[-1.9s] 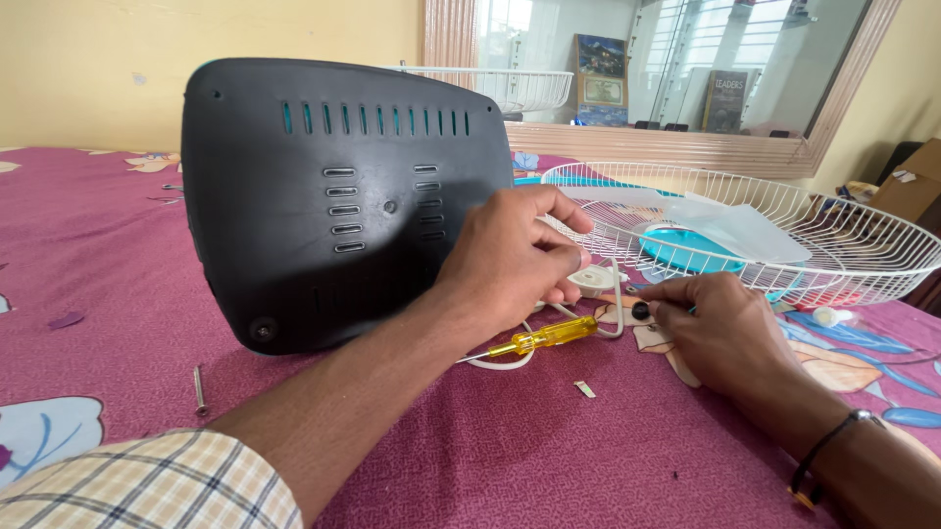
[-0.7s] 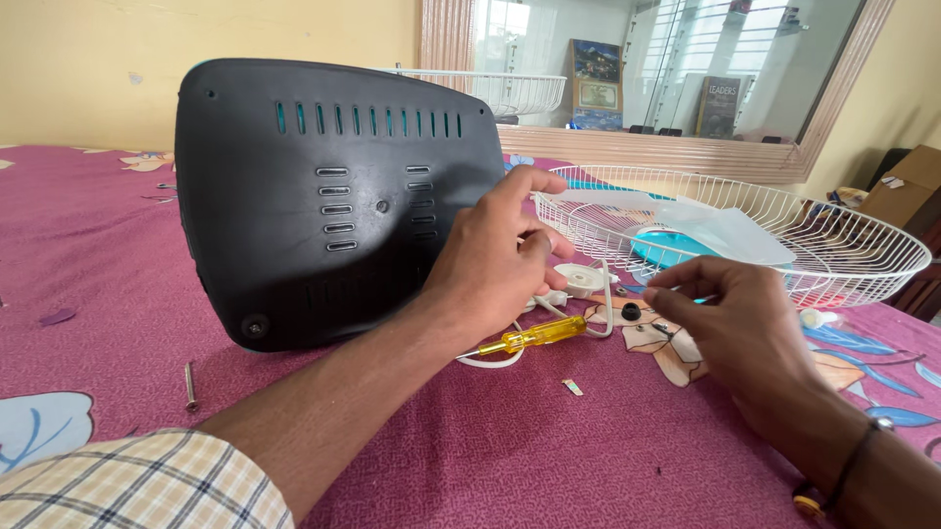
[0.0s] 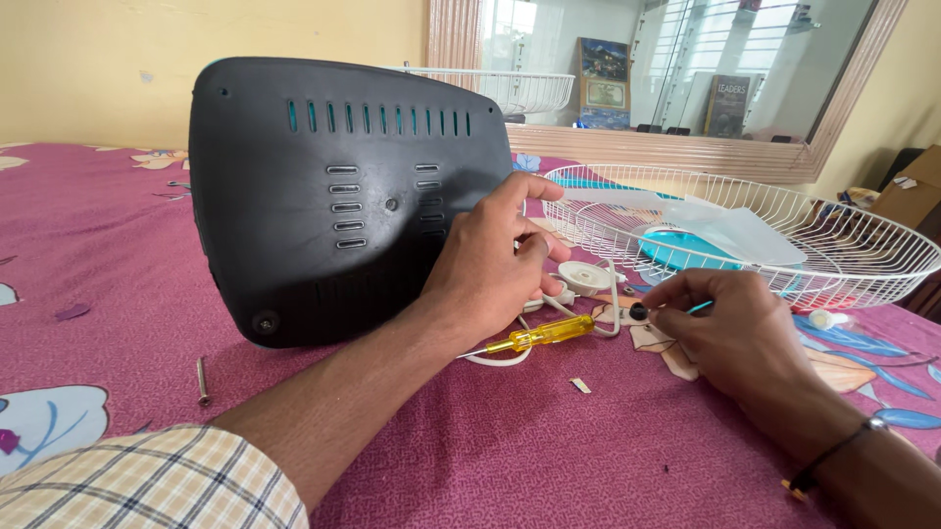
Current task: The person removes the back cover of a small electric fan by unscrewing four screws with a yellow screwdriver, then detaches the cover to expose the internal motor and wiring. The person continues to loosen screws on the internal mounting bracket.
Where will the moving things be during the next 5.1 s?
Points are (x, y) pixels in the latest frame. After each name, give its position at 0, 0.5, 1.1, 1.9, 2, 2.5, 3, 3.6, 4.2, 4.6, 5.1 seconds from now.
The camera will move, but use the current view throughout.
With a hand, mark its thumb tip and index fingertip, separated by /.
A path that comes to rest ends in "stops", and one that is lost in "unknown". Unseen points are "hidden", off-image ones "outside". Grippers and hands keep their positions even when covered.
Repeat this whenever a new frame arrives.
table fan with black base: (353, 203) (353, 203) (353, 203) (351, 204) (349, 208) (407, 189) (424, 203) (393, 159) (397, 136) (418, 154) (409, 155)
yellow screwdriver: (540, 335) (540, 335) (526, 342) (491, 200) (454, 194) (463, 241) (500, 229) (461, 253) (390, 233) (384, 251) (380, 266)
left hand: (541, 235)/(558, 197) (486, 145)/(488, 84) (203, 60)/(141, 24) (284, 207)/(334, 212) (288, 213)/(339, 221) (352, 193)/(371, 187) (403, 258)/(422, 242) (322, 161)/(374, 180) (298, 143)/(364, 168) (320, 146)/(396, 185) (299, 143)/(388, 188)
right hand: (650, 308)/(650, 312) (623, 293)/(624, 287) (557, 341)/(546, 330) (534, 218)/(511, 196) (510, 217)/(484, 198) (500, 266)/(480, 231) (527, 238)/(514, 223) (493, 263)/(477, 241) (429, 236)/(418, 230) (422, 248)/(407, 252) (422, 254)/(404, 261)

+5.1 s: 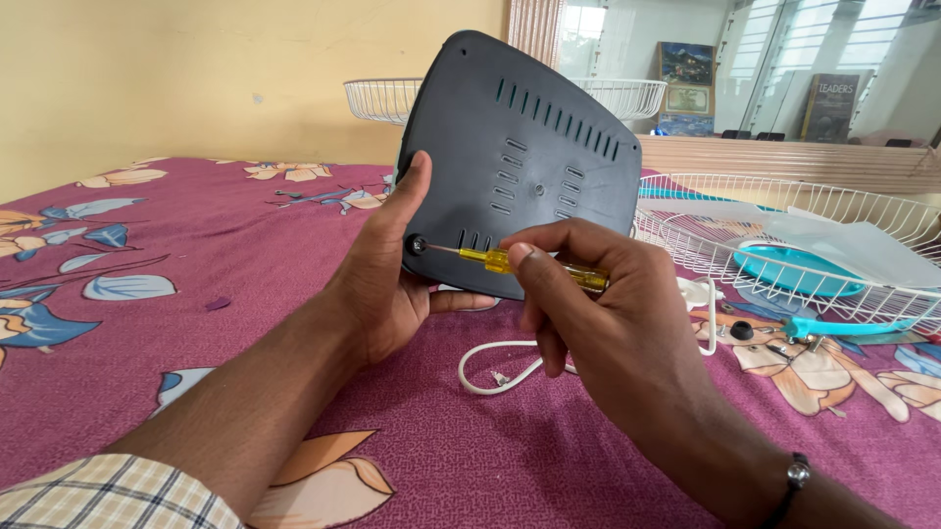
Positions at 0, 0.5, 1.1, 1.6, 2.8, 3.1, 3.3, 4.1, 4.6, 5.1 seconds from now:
yellow screwdriver: (509, 263) (504, 269) (496, 263) (483, 263) (498, 268) (497, 269) (497, 272) (505, 271) (502, 278) (536, 257)
left hand: (413, 154)/(481, 194) (410, 155)/(480, 198) (401, 157)/(474, 192) (385, 153)/(479, 191) (376, 147)/(473, 185) (381, 147)/(472, 186) (378, 149)/(472, 185) (386, 146)/(475, 188) (391, 149)/(484, 185) (393, 151)/(485, 189)
right hand: (522, 256)/(501, 262) (503, 267)/(492, 256) (498, 264)/(486, 259) (481, 272)/(472, 254) (523, 262)/(511, 300) (515, 260)/(498, 295) (528, 273)/(512, 306) (537, 266)/(518, 306) (516, 301)/(490, 259) (557, 276)/(535, 264)

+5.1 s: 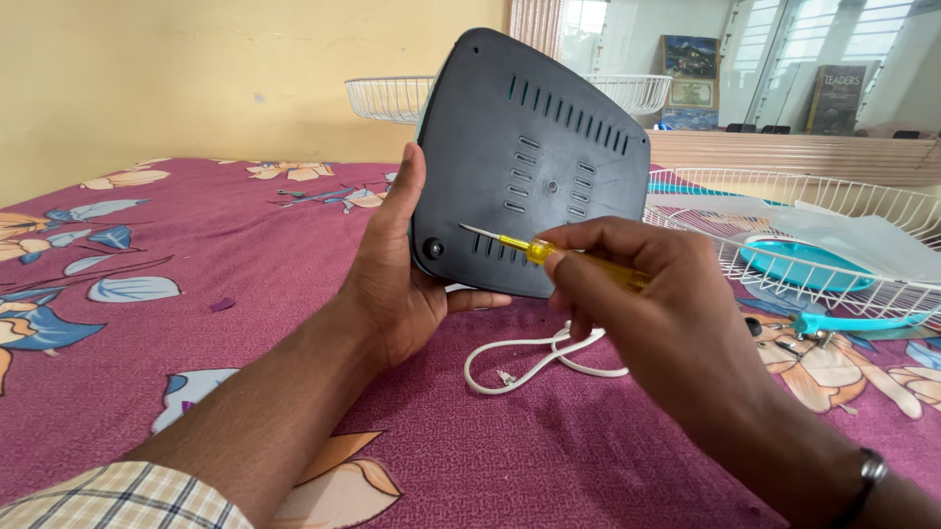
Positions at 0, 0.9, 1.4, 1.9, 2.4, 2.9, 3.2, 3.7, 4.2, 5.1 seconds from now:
yellow screwdriver: (544, 254) (523, 266) (500, 273) (525, 272) (535, 251) (541, 245) (524, 247) (517, 254) (537, 251) (543, 245)
left hand: (401, 147)/(492, 186) (405, 146)/(492, 189) (401, 148)/(489, 186) (402, 146)/(489, 186) (447, 199)/(480, 201) (428, 194)/(465, 194) (425, 194)/(467, 197) (428, 194)/(470, 197) stops
right hand: (565, 273)/(543, 261) (538, 252)/(528, 276) (518, 301)/(503, 285) (550, 262)/(534, 279) (555, 245)/(538, 255) (563, 259)/(555, 253) (545, 252)/(530, 265) (541, 247)/(526, 274) (537, 268)/(519, 237) (568, 230)/(544, 279)

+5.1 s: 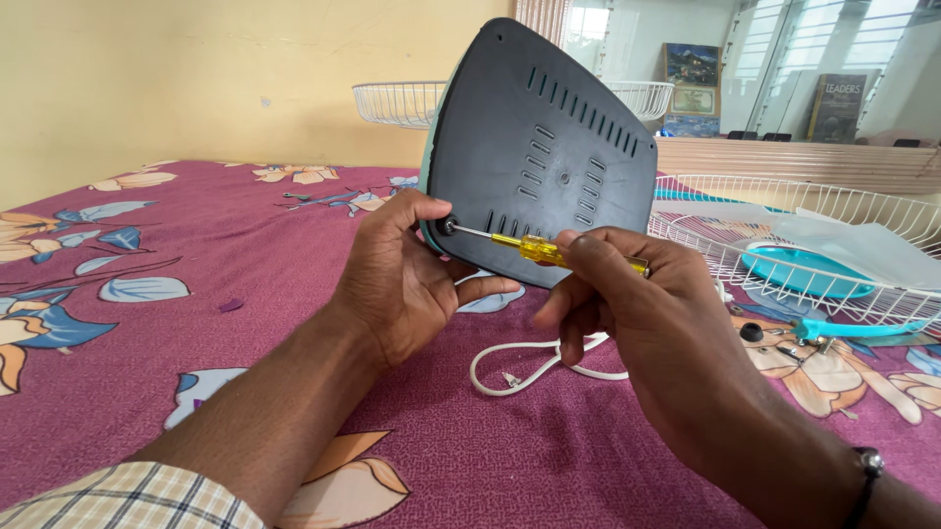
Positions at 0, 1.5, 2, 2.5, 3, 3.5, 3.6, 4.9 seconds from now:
right hand: (572, 237)/(548, 285) (576, 263)/(561, 238) (576, 231)/(547, 261) (552, 253)/(540, 253) (584, 254)/(568, 242) (574, 222)/(544, 267) (572, 225)/(541, 268) (553, 289)/(527, 251)

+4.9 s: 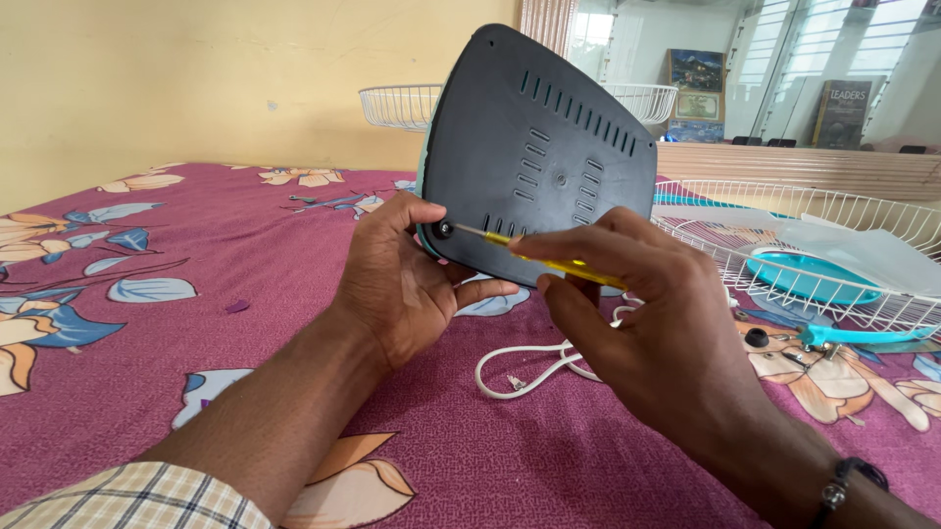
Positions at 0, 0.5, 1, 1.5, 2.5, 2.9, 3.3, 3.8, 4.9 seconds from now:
table fan with black base: (537, 156) (538, 157) (539, 156) (539, 159) (542, 174) (543, 172) (539, 176) (537, 166) (533, 180)
yellow screwdriver: (541, 257) (566, 242) (550, 256) (546, 251) (616, 366) (608, 378) stops
black rubber foot: (443, 229) (443, 229) (443, 229) (443, 229) (443, 229) (443, 229) (443, 229) (443, 229) (440, 260)
left hand: (436, 202)/(473, 206) (436, 206)/(473, 206) (436, 204)/(471, 208) (438, 207)/(475, 210) (437, 184)/(473, 205) (433, 179)/(471, 204) (431, 178)/(473, 202) (428, 179)/(473, 196) (437, 191)/(469, 218)
right hand: (556, 294)/(530, 255) (608, 223)/(564, 255) (578, 231)/(535, 269) (564, 249)/(543, 250) (647, 380)/(622, 365) (627, 396)/(601, 375) (609, 377)/(597, 345) (518, 254)/(509, 234) (448, 273)/(461, 233)

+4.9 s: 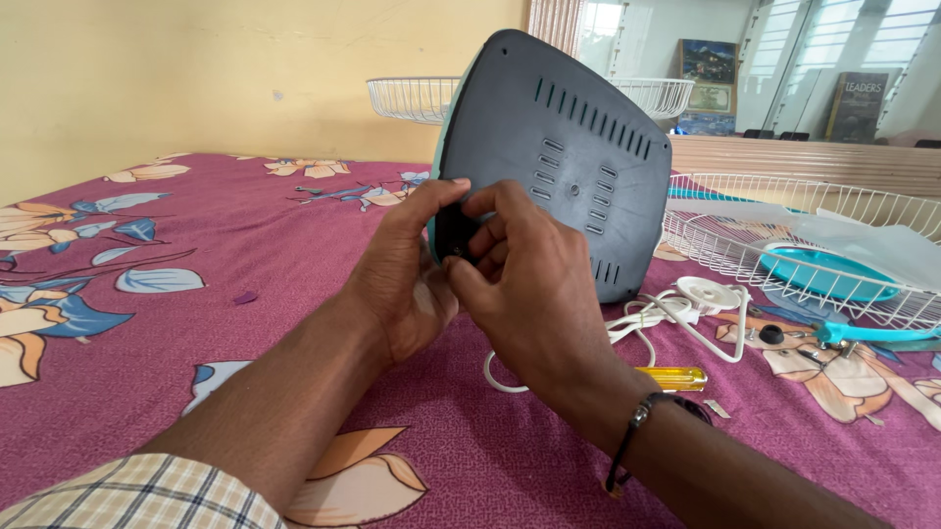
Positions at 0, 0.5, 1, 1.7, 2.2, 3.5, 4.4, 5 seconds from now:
table fan with black base: (551, 169) (553, 171) (558, 167) (505, 199) stops
black rubber foot: (456, 250) (462, 260) (458, 268) (557, 201) (599, 180) (600, 193) (604, 200) (654, 204)
small metal screw: hidden hidden hidden hidden hidden (598, 195) (594, 195) (569, 179)
left hand: (452, 180)/(483, 208) (458, 186)/(491, 213) (461, 174)/(491, 208) (432, 183)/(354, 122) (586, 189)/(580, 147) (591, 203)/(597, 186) (588, 195)/(582, 196) (563, 181)/(558, 176)
right hand: (462, 263)/(476, 223) (463, 275)/(473, 261) (458, 278)/(459, 275) (570, 210)/(569, 210) (614, 186)/(605, 197) (614, 193)/(596, 210) (619, 199)/(601, 208) (669, 205)/(645, 211)

